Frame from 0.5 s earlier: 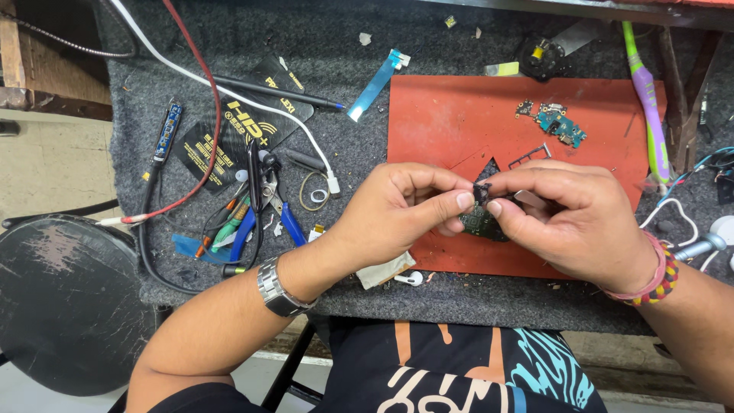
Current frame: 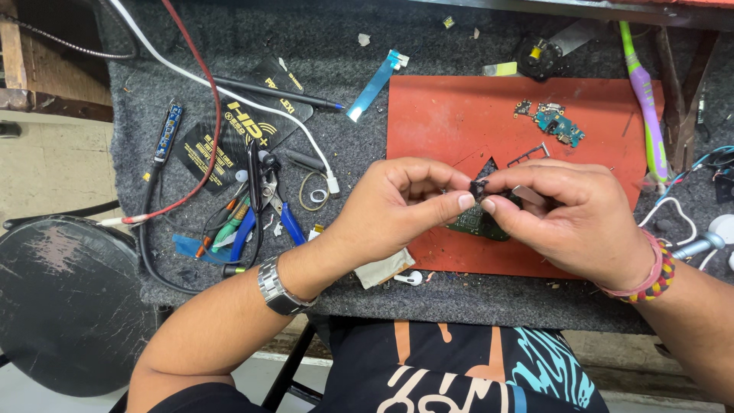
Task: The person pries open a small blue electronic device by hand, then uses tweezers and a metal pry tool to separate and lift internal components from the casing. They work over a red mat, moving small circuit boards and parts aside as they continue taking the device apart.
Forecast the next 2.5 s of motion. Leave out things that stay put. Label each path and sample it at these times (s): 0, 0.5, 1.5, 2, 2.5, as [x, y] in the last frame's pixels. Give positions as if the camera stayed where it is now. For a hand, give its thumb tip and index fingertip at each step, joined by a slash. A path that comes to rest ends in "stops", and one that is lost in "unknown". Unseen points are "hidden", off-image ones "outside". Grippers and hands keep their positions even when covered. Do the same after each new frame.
right hand: [494, 207]/[492, 187] [490, 209]/[488, 184] [486, 217]/[482, 190] stops

